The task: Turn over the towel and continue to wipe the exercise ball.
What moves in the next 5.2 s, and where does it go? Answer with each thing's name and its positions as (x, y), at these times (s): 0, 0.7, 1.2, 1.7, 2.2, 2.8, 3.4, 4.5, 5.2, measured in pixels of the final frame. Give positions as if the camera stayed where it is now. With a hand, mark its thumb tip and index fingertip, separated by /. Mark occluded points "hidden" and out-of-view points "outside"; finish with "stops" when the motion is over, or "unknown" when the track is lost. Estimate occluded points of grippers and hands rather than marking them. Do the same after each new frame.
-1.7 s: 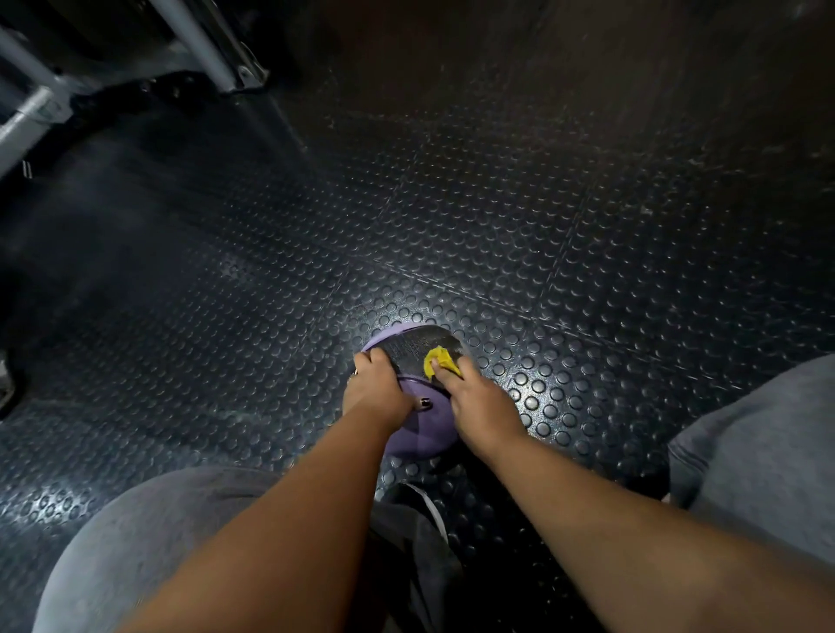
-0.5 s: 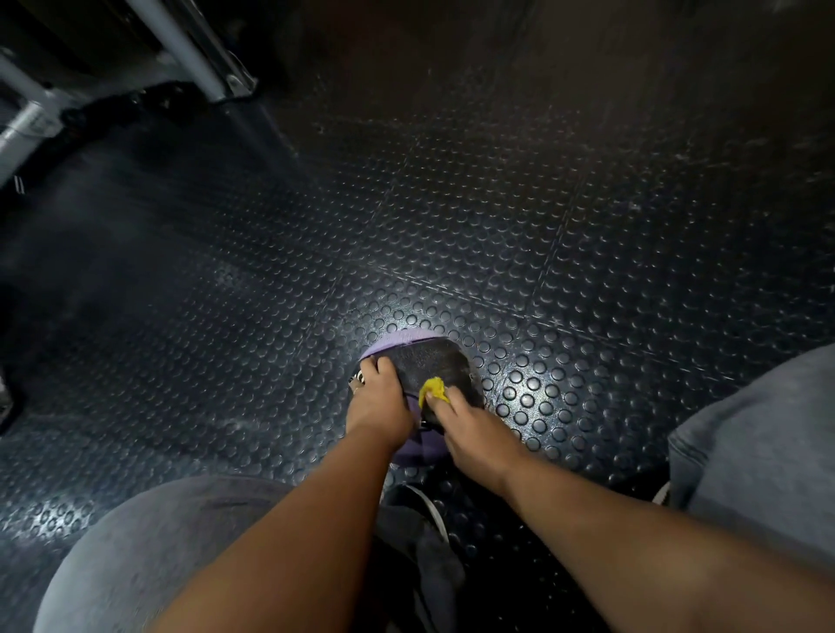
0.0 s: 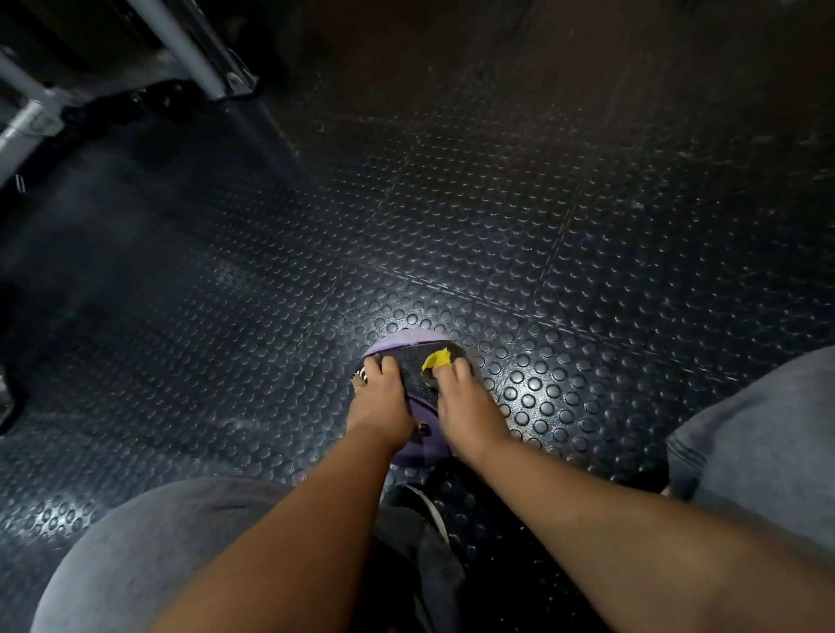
yellow and white towel: (437, 363) (454, 356) (477, 400) (481, 374) (473, 397) (485, 420) (467, 369) (472, 397) (472, 425)
left hand: (417, 427)/(391, 374) (424, 435)/(389, 374) (421, 442)/(388, 382) (423, 450)/(390, 384) (420, 438)/(391, 378) (424, 427)/(391, 365) (410, 421)/(379, 376) (409, 417)/(375, 373) (412, 402)/(378, 362)
right hand: (444, 393)/(437, 376) (467, 363)/(456, 352) (484, 362)/(475, 355) (492, 379)/(478, 375) (471, 354)/(461, 344) (491, 376)/(485, 374) (481, 375)/(470, 368) (471, 348)/(462, 337) (467, 386)/(462, 375)

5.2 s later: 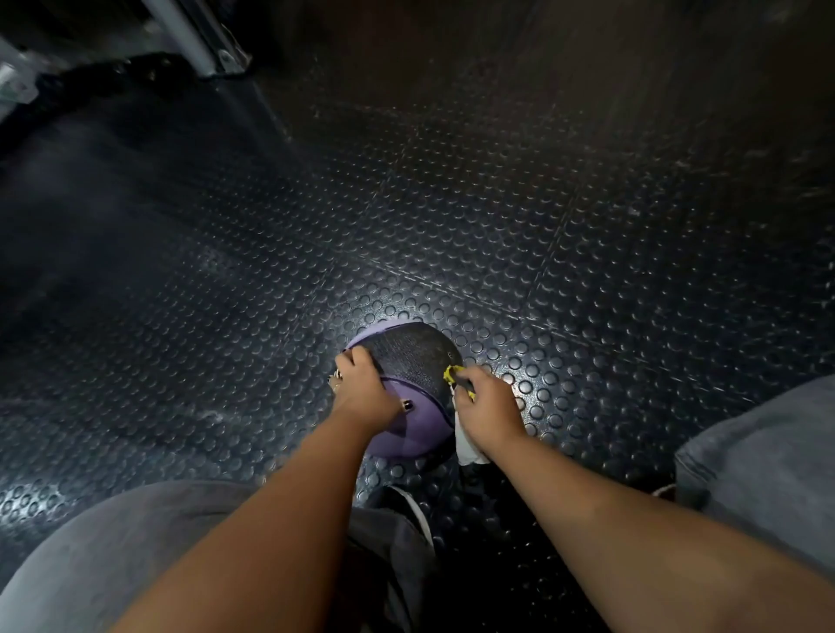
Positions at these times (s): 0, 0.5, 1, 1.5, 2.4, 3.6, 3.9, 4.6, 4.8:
purple and black medicine ball: (401, 388) (406, 391) (404, 387) (394, 382) (389, 402) (366, 406) (365, 400) stops
yellow and white towel: (463, 428) (468, 398) (474, 421) (435, 344) (466, 423) (455, 400) (395, 443) (416, 429) (406, 379)
left hand: (403, 402)/(369, 360) (418, 418)/(381, 365) (412, 384)/(369, 347) (413, 382)/(381, 332) (380, 381)/(322, 394) (370, 373)/(305, 396) (369, 363)/(309, 402) (371, 360)/(327, 406) (370, 363)/(321, 408)
right hand: (459, 388)/(455, 377) (466, 353)/(461, 349) (488, 415)/(471, 407) (448, 362)/(424, 341) (469, 386)/(463, 364) (461, 417)/(453, 384) (406, 410)/(406, 387) (431, 386)/(427, 375) (393, 390)/(384, 376)

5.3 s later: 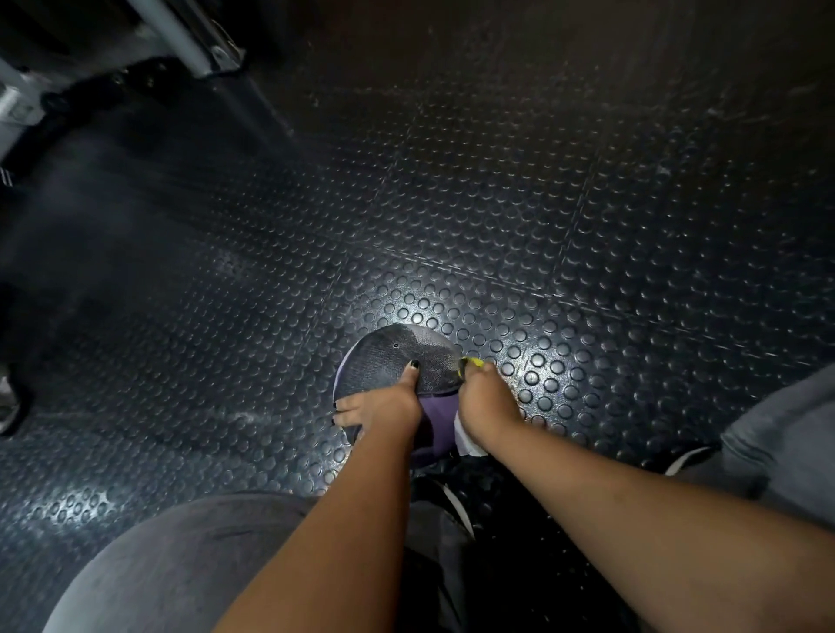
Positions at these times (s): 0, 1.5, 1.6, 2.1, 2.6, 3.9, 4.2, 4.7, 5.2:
purple and black medicine ball: (401, 393) (460, 428) (460, 434) (438, 444) (419, 441) (432, 444) (432, 432) (437, 430) (439, 424)
yellow and white towel: (463, 426) (507, 351) (504, 357) (551, 451) (462, 392) (523, 396) (515, 434) (498, 396) (509, 373)
left hand: (411, 366)/(337, 409) (485, 423)/(470, 392) (487, 432)/(468, 397) (494, 439)/(435, 407) (456, 456)/(404, 416) (473, 472)/(430, 429) (481, 453)/(433, 410) (482, 439)/(439, 398) (493, 441)/(446, 399)
right hand: (472, 383)/(469, 377) (522, 366)/(492, 349) (522, 371)/(491, 353) (524, 410)/(492, 395) (472, 415)/(455, 389) (529, 406)/(523, 396) (507, 396)/(494, 383) (504, 420)/(494, 392) (526, 392)/(517, 378)

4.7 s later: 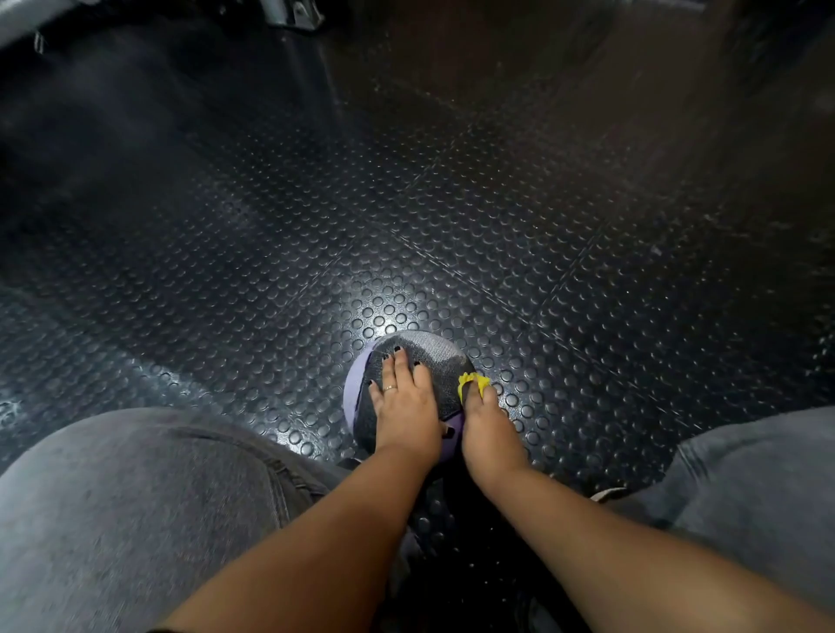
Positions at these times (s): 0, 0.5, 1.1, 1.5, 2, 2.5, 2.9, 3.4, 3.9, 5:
purple and black medicine ball: (411, 399) (415, 394) (414, 398) (405, 401) (403, 405) (394, 403) (399, 407) (404, 404) (404, 407) (411, 400)
yellow and white towel: (472, 386) (485, 372) (491, 398) (446, 366) (467, 414) (435, 421) (454, 378) (461, 426) (447, 375) (450, 365)
left hand: (448, 418)/(421, 372) (456, 422)/(427, 375) (453, 412)/(421, 373) (412, 415)/(387, 340) (409, 441)/(386, 357) (398, 417)/(360, 350) (409, 431)/(377, 357) (411, 423)/(390, 354) (406, 432)/(393, 363) (433, 421)/(403, 350)
right hand: (471, 407)/(469, 383) (495, 392)/(490, 379) (494, 346)/(495, 353) (451, 383)/(442, 364) (478, 375)/(470, 378) (429, 377)/(423, 369) (464, 378)/(458, 376) (462, 376)/(458, 370) (456, 382)/(451, 377) (451, 390)/(451, 383)

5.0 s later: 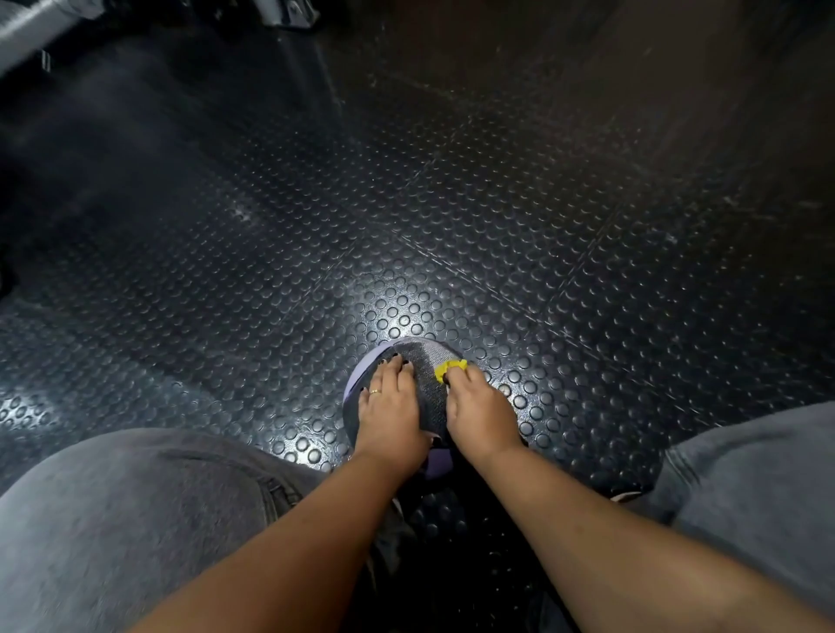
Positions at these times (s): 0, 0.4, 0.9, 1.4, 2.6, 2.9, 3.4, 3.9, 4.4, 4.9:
yellow and white towel: (450, 372) (484, 420) (464, 429) (497, 437) (475, 375) (440, 372) (510, 404) (415, 387) (445, 359) (441, 366)
left hand: (434, 430)/(401, 357) (447, 428)/(419, 355) (434, 417)/(410, 352) (422, 437)/(415, 365) (447, 427)/(396, 353) (441, 428)/(393, 353) (421, 430)/(379, 351) (420, 436)/(377, 349) (425, 442)/(385, 353) (430, 449)/(391, 359)
right hand: (452, 398)/(452, 390) (497, 377)/(486, 371) (457, 376)/(452, 372) (496, 393)/(487, 391) (488, 384)/(468, 371) (460, 393)/(430, 367) (537, 427)/(506, 407) (435, 413)/(402, 379) (453, 386)/(436, 347) (457, 399)/(442, 351)

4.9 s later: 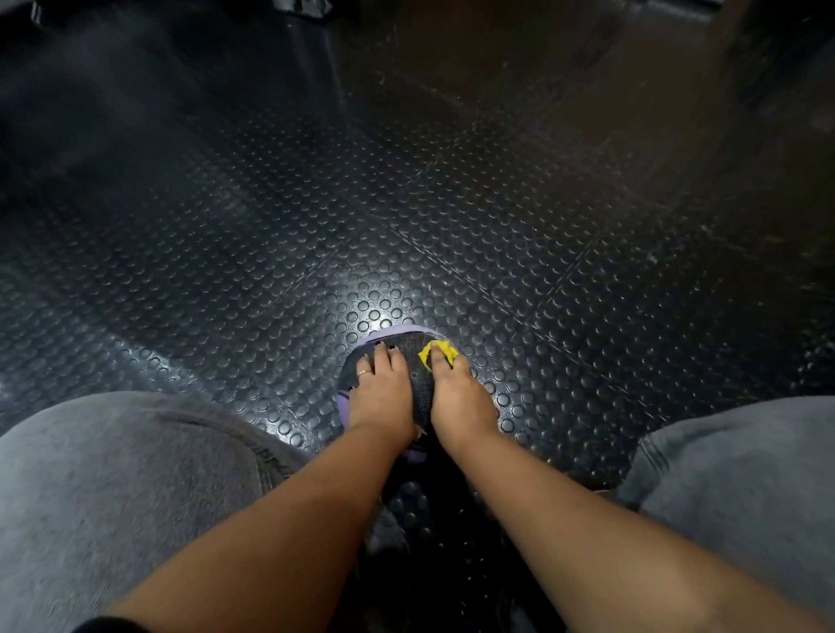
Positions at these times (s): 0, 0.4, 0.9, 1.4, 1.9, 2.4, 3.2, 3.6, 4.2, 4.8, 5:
yellow and white towel: (437, 355) (461, 353) (440, 338) (484, 391) (440, 357) (443, 357) (467, 383) (450, 420) (450, 364) (455, 430) (424, 364)
left hand: (420, 434)/(388, 345) (424, 437)/(389, 346) (414, 441)/(378, 349) (406, 440)/(372, 351) (416, 434)/(387, 349) (397, 432)/(364, 354) (404, 448)/(375, 357) (410, 439)/(373, 352) (418, 432)/(382, 354) (424, 433)/(380, 351) (415, 418)/(381, 356)
right hand: (451, 388)/(438, 340) (483, 385)/(467, 344) (448, 354)/(434, 328) (492, 400)/(482, 393) (453, 390)/(434, 348) (443, 382)/(434, 353) (472, 399)/(466, 391) (465, 382)/(456, 376) (450, 388)/(447, 375) (469, 385)/(464, 378) (429, 387)/(424, 375)

